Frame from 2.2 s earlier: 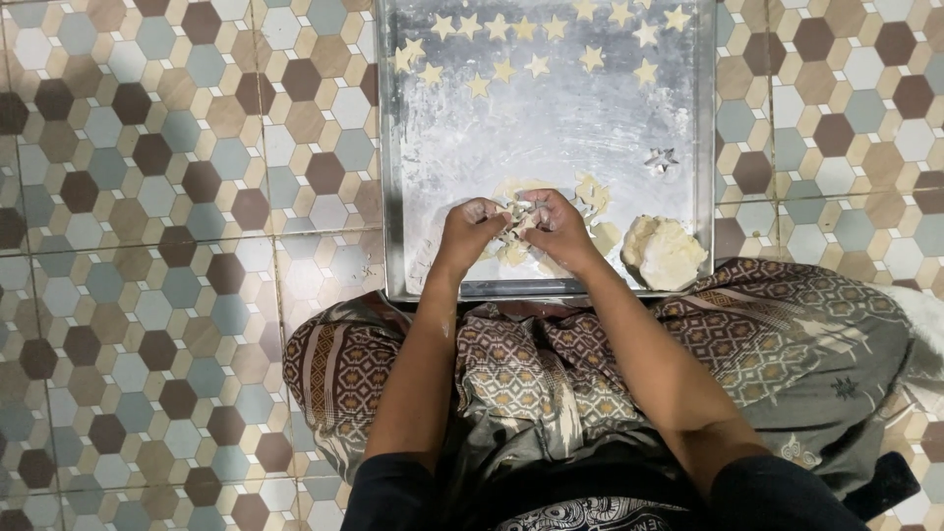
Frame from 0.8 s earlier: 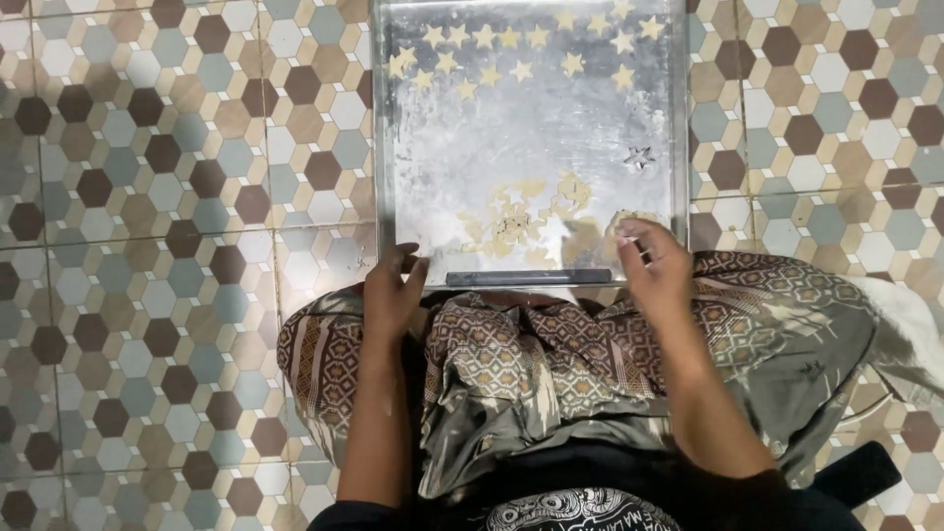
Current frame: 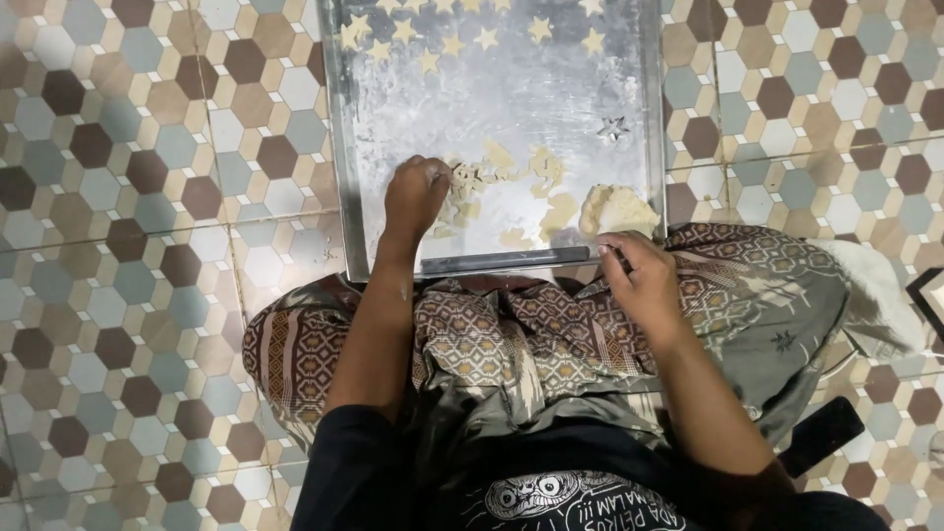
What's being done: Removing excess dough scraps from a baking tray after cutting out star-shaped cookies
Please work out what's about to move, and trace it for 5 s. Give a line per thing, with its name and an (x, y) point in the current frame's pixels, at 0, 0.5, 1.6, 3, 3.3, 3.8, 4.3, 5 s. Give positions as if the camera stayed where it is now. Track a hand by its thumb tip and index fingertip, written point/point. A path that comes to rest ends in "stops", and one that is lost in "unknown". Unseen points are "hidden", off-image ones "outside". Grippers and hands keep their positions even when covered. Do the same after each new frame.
pale dough scraps: (504, 189) (503, 190) (562, 190) (445, 220) (448, 227) (445, 229) (444, 230) (498, 233)
metal star cookie cutter: (466, 180) (466, 172) (393, 247) stops
left hand: (446, 179)/(449, 181) (473, 194)/(460, 161) (559, 186)/(554, 167) (415, 173)/(429, 191) (417, 183)/(428, 205) (417, 187)/(424, 206) (418, 187)/(423, 207) (480, 190)/(491, 191)
right hand: (604, 244)/(597, 239) (603, 216)/(601, 204) (583, 154)/(565, 162) (556, 228)/(559, 209) (527, 239)/(526, 231) (528, 246)/(530, 240) (534, 240)/(528, 227) (513, 237)/(523, 212)

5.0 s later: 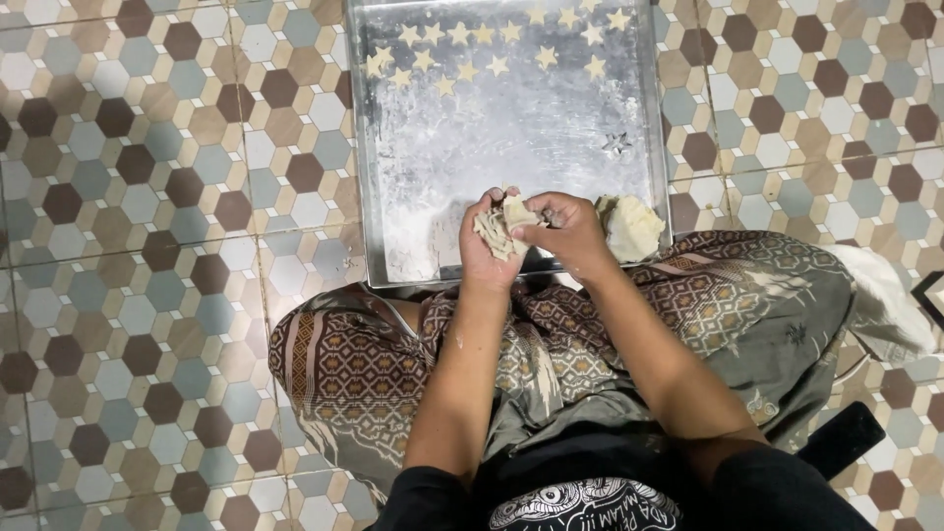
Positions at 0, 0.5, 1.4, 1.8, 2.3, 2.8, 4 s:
pale dough scraps: (500, 230) (500, 230) (432, 232) (453, 221) (452, 217) (439, 235) (441, 225)
star-shaped dough cookie: (502, 194) (502, 194) (502, 194) (502, 194) (502, 194) (502, 194) (480, 111)
left hand: (483, 198)/(493, 198) (488, 199)/(514, 196) (413, 200)/(421, 223) (423, 182)/(448, 191) (443, 198)/(464, 201) (417, 200)/(422, 223) (421, 195)/(425, 214)
right hand: (515, 235)/(523, 212) (503, 232)/(509, 220) (527, 247)/(516, 223) (523, 238)/(528, 235) (443, 233)/(449, 237) (521, 210)/(523, 198) (486, 105)/(496, 98)

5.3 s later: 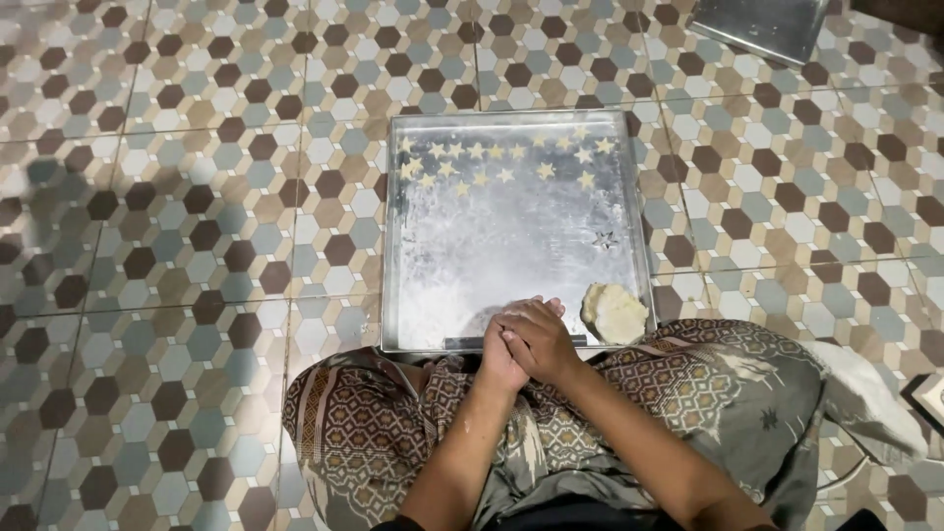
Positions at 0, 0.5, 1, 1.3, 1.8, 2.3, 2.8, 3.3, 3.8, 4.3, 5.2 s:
left hand: (519, 308)/(537, 304) (515, 314)/(534, 320) (526, 321)/(544, 324) (534, 323)/(551, 325) (543, 325)/(558, 324) (555, 313)/(567, 310) (524, 299)/(583, 297) (516, 301)/(564, 304) (528, 295)/(550, 303) (553, 311)/(563, 320) (514, 290)/(579, 290)
right hand: (501, 332)/(492, 319) (495, 332)/(516, 349) (516, 338)/(511, 345) (535, 335)/(527, 321) (533, 326)/(525, 311) (536, 337)/(529, 320) (524, 342)/(534, 342) (520, 333)/(531, 333) (536, 329)/(536, 316) (553, 322)/(545, 298) (533, 329)/(533, 319)

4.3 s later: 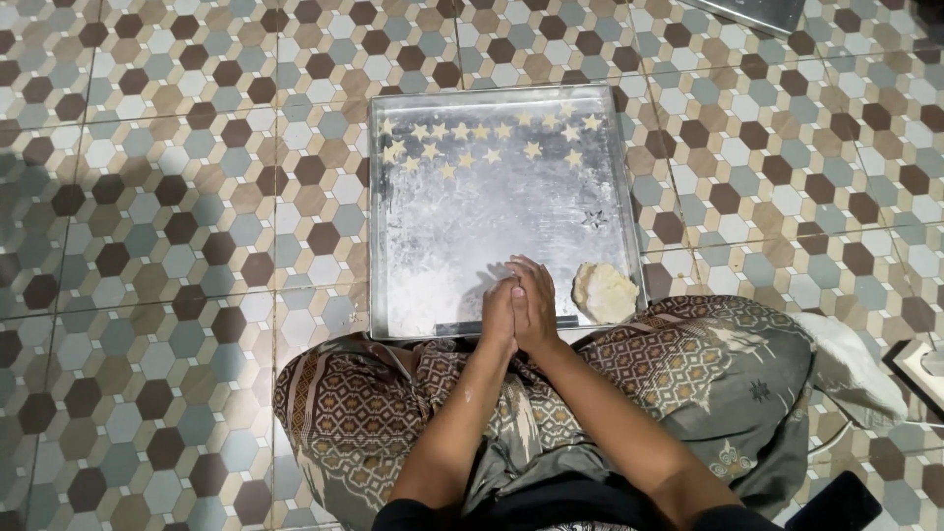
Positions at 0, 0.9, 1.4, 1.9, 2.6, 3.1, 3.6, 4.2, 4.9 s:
pale dough scraps: hidden (509, 317) (505, 311) hidden hidden (494, 310) (510, 289) (508, 301) (505, 317)
left hand: (518, 281)/(529, 289) (478, 264)/(541, 259) (470, 279)/(516, 289) (503, 278)/(512, 289) (497, 251)/(531, 273) (466, 300)/(524, 285) (485, 272)/(515, 271) (514, 265)/(531, 274) (486, 275)/(542, 281)
right hand: (514, 287)/(506, 268) (497, 297)/(499, 289) (493, 282)/(493, 275) (508, 269)/(501, 258) (491, 301)/(505, 298) (513, 292)/(521, 297) (513, 262)/(501, 269) (509, 293)/(516, 294) (481, 310)/(508, 319)

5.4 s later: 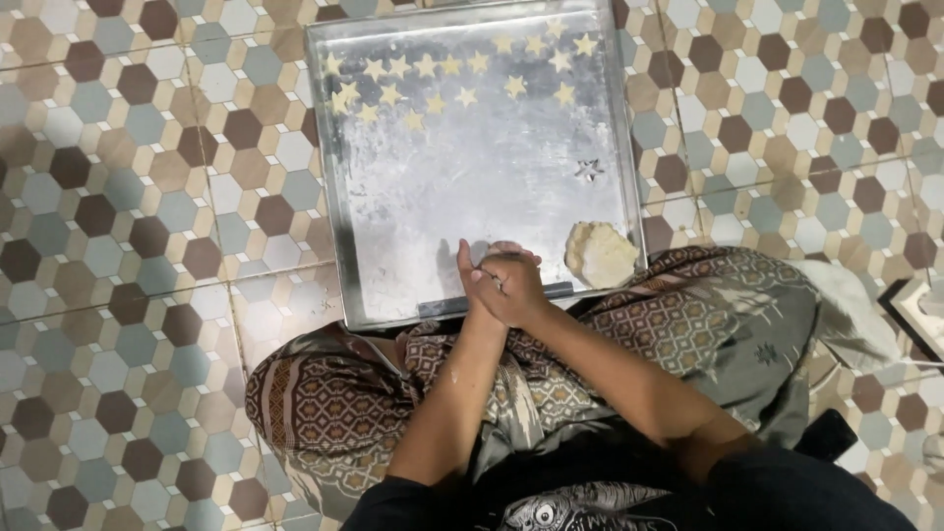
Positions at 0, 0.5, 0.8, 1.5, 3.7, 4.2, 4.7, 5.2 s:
pale dough scraps: (496, 280) (495, 243) (496, 249) (508, 267) (499, 273) stops
black smartphone: (824, 437) (824, 437) (824, 437) (824, 437) hidden hidden hidden (776, 426)
left hand: (469, 238)/(510, 225) (486, 222)/(483, 224) (488, 235)/(494, 248) (469, 239)/(508, 244) (489, 239)/(498, 261) (488, 240)/(499, 262) (487, 245)/(497, 264) (485, 249)/(494, 267)
right hand: (473, 272)/(490, 293) (492, 249)/(503, 207) (495, 249)/(509, 209) (485, 262)/(512, 279) unknown

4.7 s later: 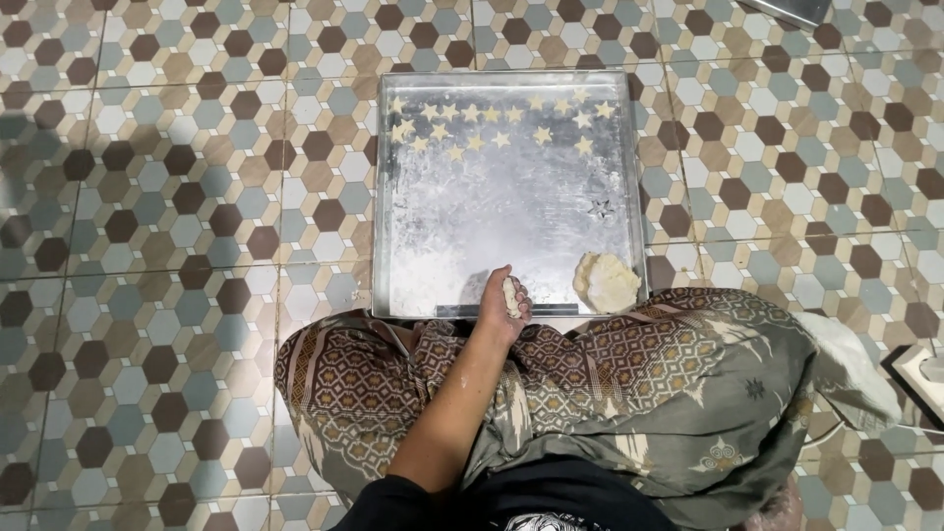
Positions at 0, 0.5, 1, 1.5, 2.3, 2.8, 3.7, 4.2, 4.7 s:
pale dough scraps: (510, 296) (510, 299) (509, 299) (505, 300) (546, 299) (529, 293) (521, 302) (521, 304) (531, 302)
black smartphone: hidden (780, 495) (787, 478) (780, 484) (838, 528) (813, 504) hidden hidden hidden
left hand: (504, 267)/(510, 284) (502, 270)/(508, 286) (502, 269)/(508, 288) (499, 267)/(507, 286) (540, 270)/(548, 288) (521, 265)/(530, 281) (513, 274)/(518, 291) (513, 273)/(518, 290) (524, 273)/(529, 289)
right hand: (744, 493)/(762, 463) (748, 492)/(774, 456) (795, 466)/(782, 439) (755, 487)/(767, 441) (843, 509)/(832, 493) (843, 494)/(811, 477) outside/(781, 512) (796, 528)/(785, 514) outside/(814, 512)

